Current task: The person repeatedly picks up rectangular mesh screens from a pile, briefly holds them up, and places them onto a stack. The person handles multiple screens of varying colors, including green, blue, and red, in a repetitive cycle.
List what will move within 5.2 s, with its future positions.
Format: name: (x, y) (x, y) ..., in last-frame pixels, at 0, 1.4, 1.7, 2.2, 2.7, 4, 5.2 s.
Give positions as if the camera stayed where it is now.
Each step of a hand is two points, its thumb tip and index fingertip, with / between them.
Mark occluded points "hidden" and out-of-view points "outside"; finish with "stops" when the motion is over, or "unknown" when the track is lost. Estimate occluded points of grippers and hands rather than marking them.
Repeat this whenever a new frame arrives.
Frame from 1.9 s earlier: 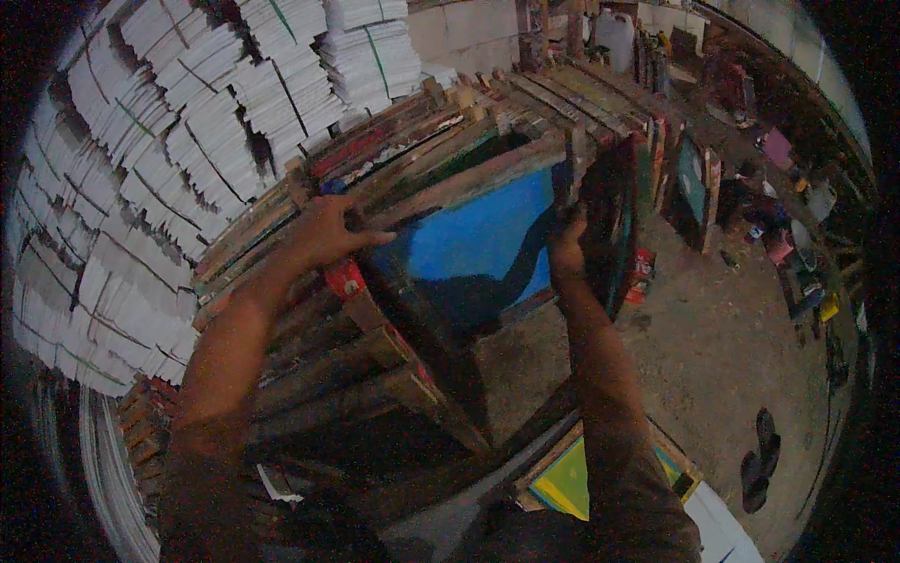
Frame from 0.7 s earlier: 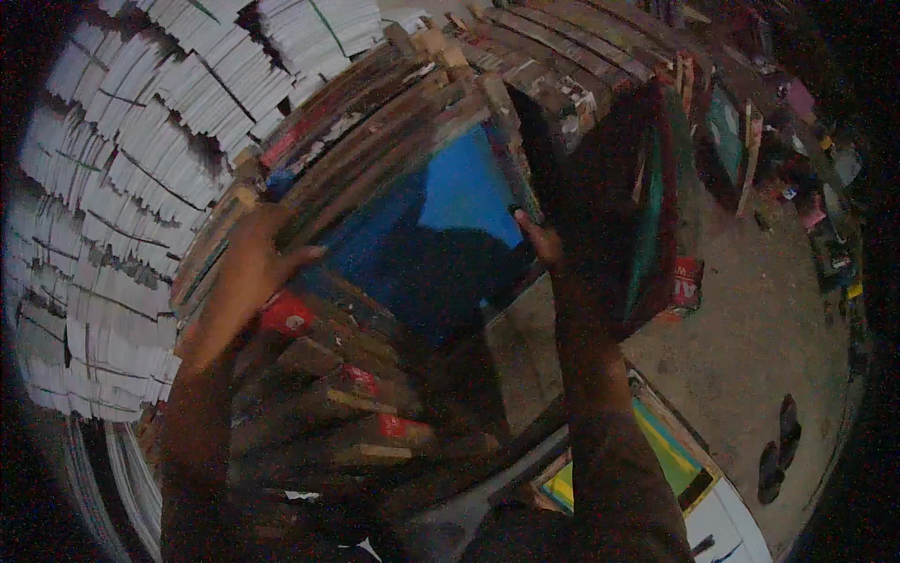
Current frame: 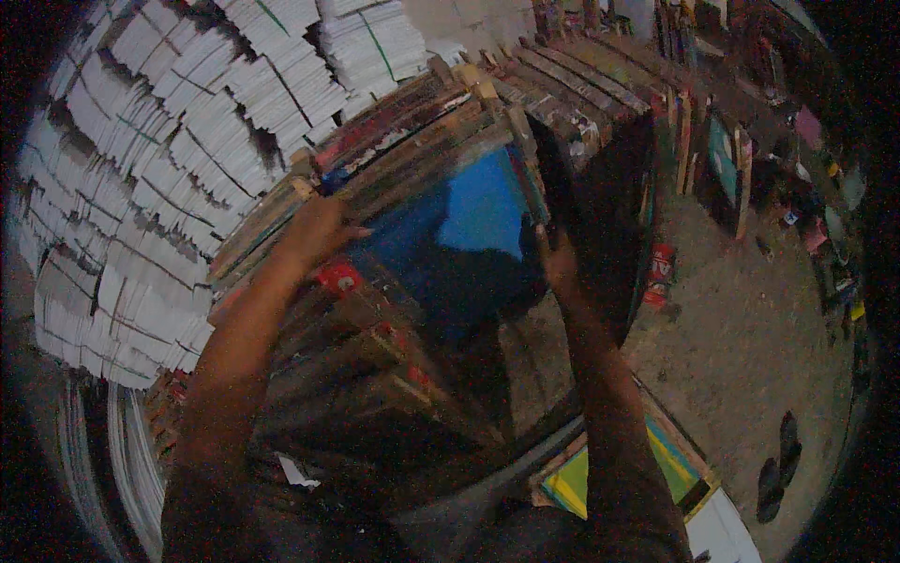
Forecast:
blue mesh screen with wooden frame: (453, 239) (461, 181) (461, 181) (461, 181) hidden hidden hidden
dark green mesh screen with wooden frame: (622, 225) (515, 273) (488, 263) (485, 255) (495, 250) (506, 255) (480, 269)
left hand: (364, 238)/(345, 220) (475, 254)/(451, 226) (437, 249)/(414, 221) (435, 253)/(415, 218) (434, 237)/(418, 208) (459, 264)/(434, 236) (559, 491)/(542, 468)
right hand: (537, 226)/(552, 221) (600, 262)/(632, 246) (558, 247)/(580, 224) (560, 220)/(572, 211) (571, 219)/(580, 212) (522, 303)/(537, 275) (571, 533)/(575, 545)

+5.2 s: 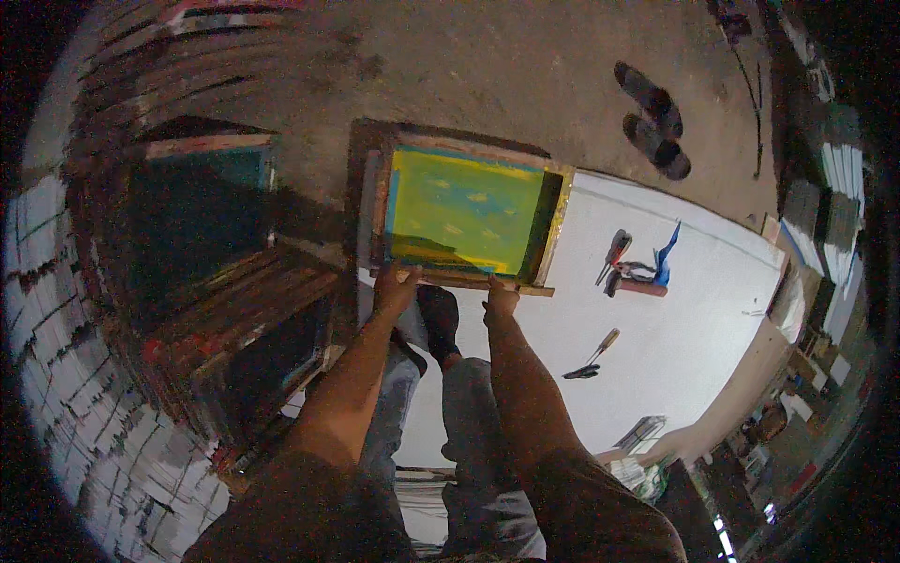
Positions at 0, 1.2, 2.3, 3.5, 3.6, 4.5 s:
yellow-green mesh screen with wooden frame: (464, 211) (473, 220) (273, 214) (205, 217) (206, 218) (203, 236)
left hand: (419, 270)/(396, 260) (325, 213)/(319, 203) (253, 324)/(244, 330) (164, 276)/(162, 323) (165, 274)/(162, 321) (207, 70)/(182, 81)
right hand: (485, 275)/(503, 279) (569, 254)/(612, 235) (322, 111)/(307, 83) (221, 119)/(213, 108) (220, 120)/(212, 109) outside

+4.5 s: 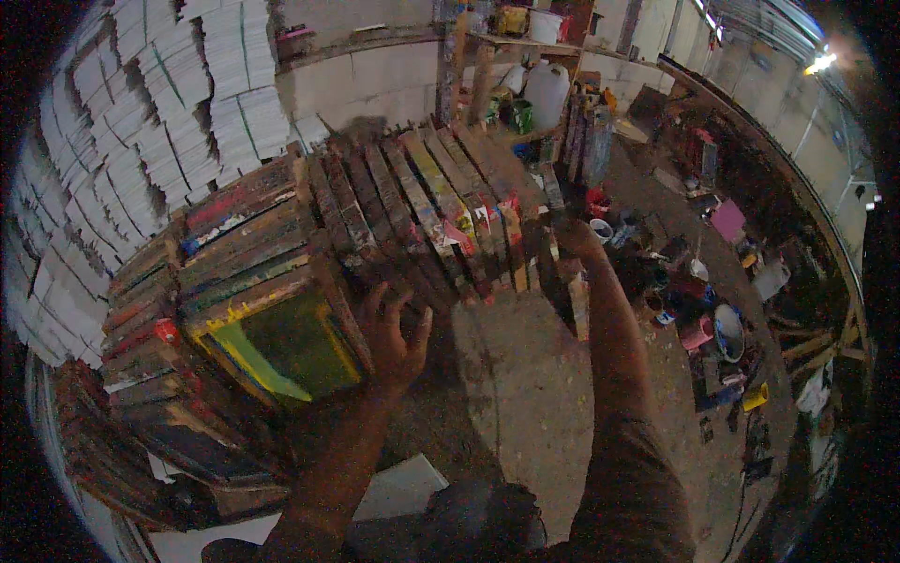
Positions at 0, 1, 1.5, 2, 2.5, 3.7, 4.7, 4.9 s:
pale blue mesh screen with white edge: (565, 260) (608, 300) (546, 322) (508, 332) (496, 339) (343, 363) (308, 367) (305, 367)
left hand: (427, 314)/(408, 292) (432, 346)/(418, 335) (414, 316)/(426, 303) (393, 333)/(410, 326) (394, 357)/(400, 350) (283, 410)/(285, 405) (266, 403)/(263, 407) (267, 407)/(263, 412)
right hand: (557, 233)/(564, 225) (682, 255)/(685, 251) (702, 249)/(691, 243) (649, 230)/(629, 232) (635, 270)/(621, 283) (456, 327)/(445, 330) (403, 328)/(397, 329) (396, 338)/(395, 326)

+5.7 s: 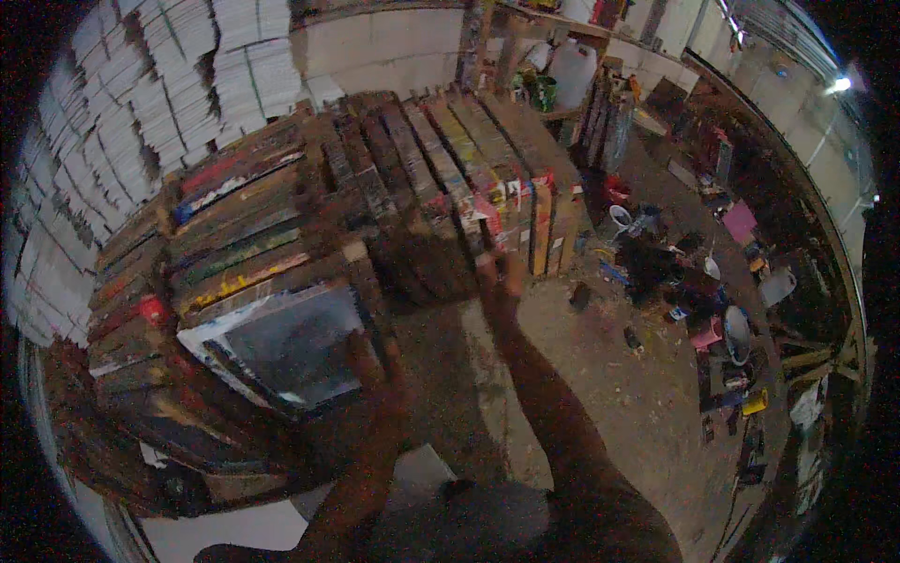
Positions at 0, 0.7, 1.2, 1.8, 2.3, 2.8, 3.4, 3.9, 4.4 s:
black mesh screen with teal border: (551, 176) (566, 192) (574, 273) (481, 316) (471, 321) (378, 328) (190, 441) (202, 444) (209, 440)
left hand: (393, 350)/(361, 335) (457, 327)/(441, 313) (515, 351)/(497, 327) (422, 346)/(404, 338) (396, 339)/(387, 327) (246, 347)/(251, 324) (119, 443)/(125, 427) (148, 451)/(153, 436) (161, 448)/(168, 434)
right hand: (483, 263)/(496, 250) (598, 179)/(589, 176) (560, 264)/(554, 247) (578, 274)/(582, 270) (560, 291)/(562, 285) (552, 280)/(555, 262) (295, 411)/(300, 386) (276, 438)/(292, 422) (275, 448)/(284, 421)

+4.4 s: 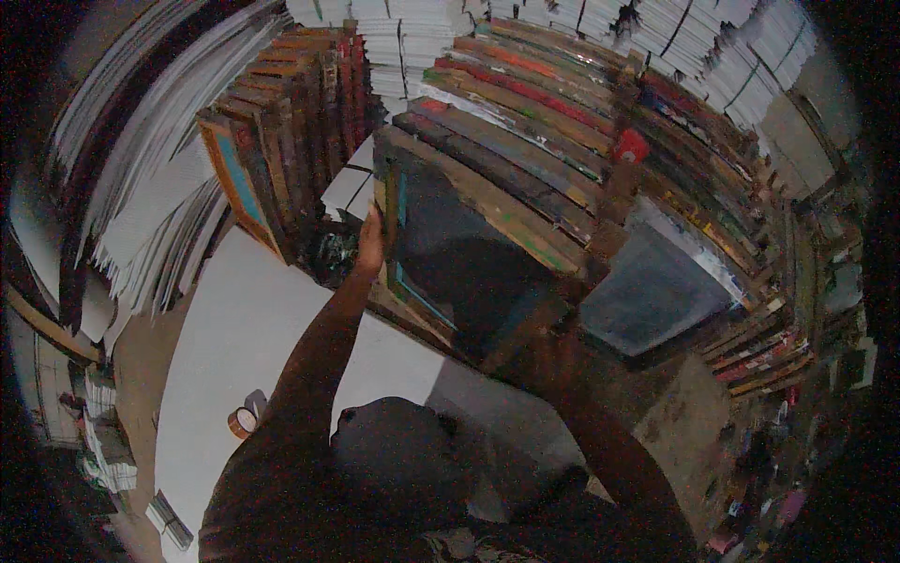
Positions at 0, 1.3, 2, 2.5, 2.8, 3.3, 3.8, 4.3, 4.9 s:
black mesh screen with teal border: (464, 260) (486, 259) stops
dark red mesh screen with wooden frame: (820, 337) (820, 337) (794, 341) (785, 387) (777, 404) (757, 398) (740, 404) (720, 389) (566, 304)
left hand: (369, 208)/(382, 202) (754, 287)/(753, 250) (775, 384)/(766, 372) (770, 406)/(771, 382) (770, 382)/(760, 364) (744, 370)/(742, 345) (733, 377)/(725, 368) (711, 326)/(711, 303) (381, 129)/(411, 150)
right hand: (524, 328)/(553, 317) (707, 281)/(737, 253) (802, 354)/(794, 355) (806, 406)/(796, 375) (783, 414)/(768, 371) (771, 373)/(764, 373) (765, 425)/(780, 424) (779, 428)/(781, 419) (655, 390)/(664, 370)

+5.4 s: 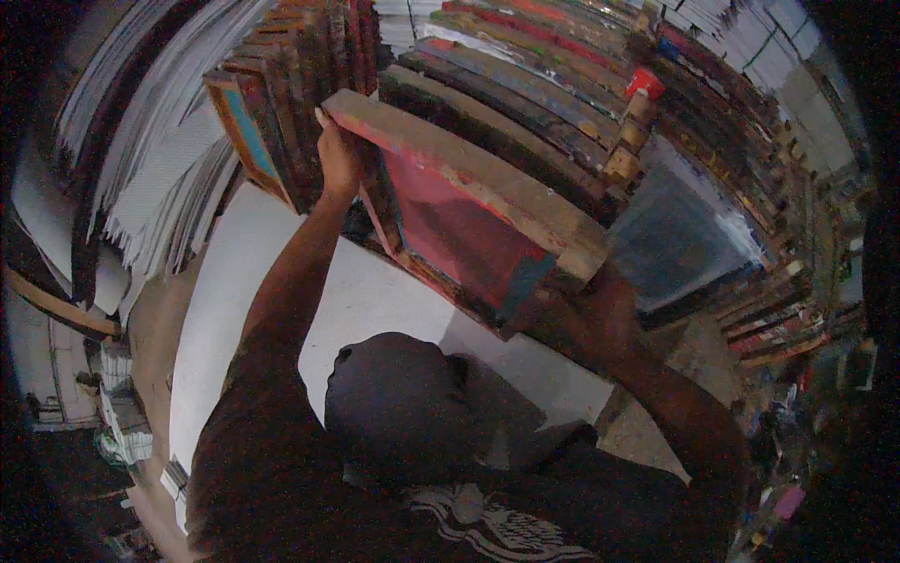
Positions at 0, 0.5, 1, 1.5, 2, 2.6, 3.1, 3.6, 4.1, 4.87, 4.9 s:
dark red mesh screen with wooden frame: (457, 225) (468, 211) (495, 239) (704, 343) (729, 315) (720, 285) (743, 311) (746, 302) stops
pink mesh screen with bright red edge: (821, 305) (821, 305) (821, 305) (821, 305) (821, 305) (821, 305) (821, 305) (811, 308) (806, 321) (774, 359) (770, 356)
left hand: (317, 109)/(360, 112) (337, 110)/(366, 109) (335, 137)/(351, 131) (583, 266)/(584, 203) (622, 221)/(623, 160) (608, 152)/(617, 121) (710, 267)/(742, 219) (735, 284)/(762, 245) (745, 299)/(776, 247) (730, 363)/(735, 334) (728, 359)/(732, 331)
right hand: (546, 289)/(568, 255) (558, 279)/(575, 248) (589, 319)/(599, 292) (734, 398)/(737, 380) (721, 342)/(718, 335) (727, 300)/(720, 299) (719, 305)/(724, 295) (819, 324)/(816, 321) (822, 337)/(811, 328) (769, 379)/(768, 359) (770, 380)/(768, 364)

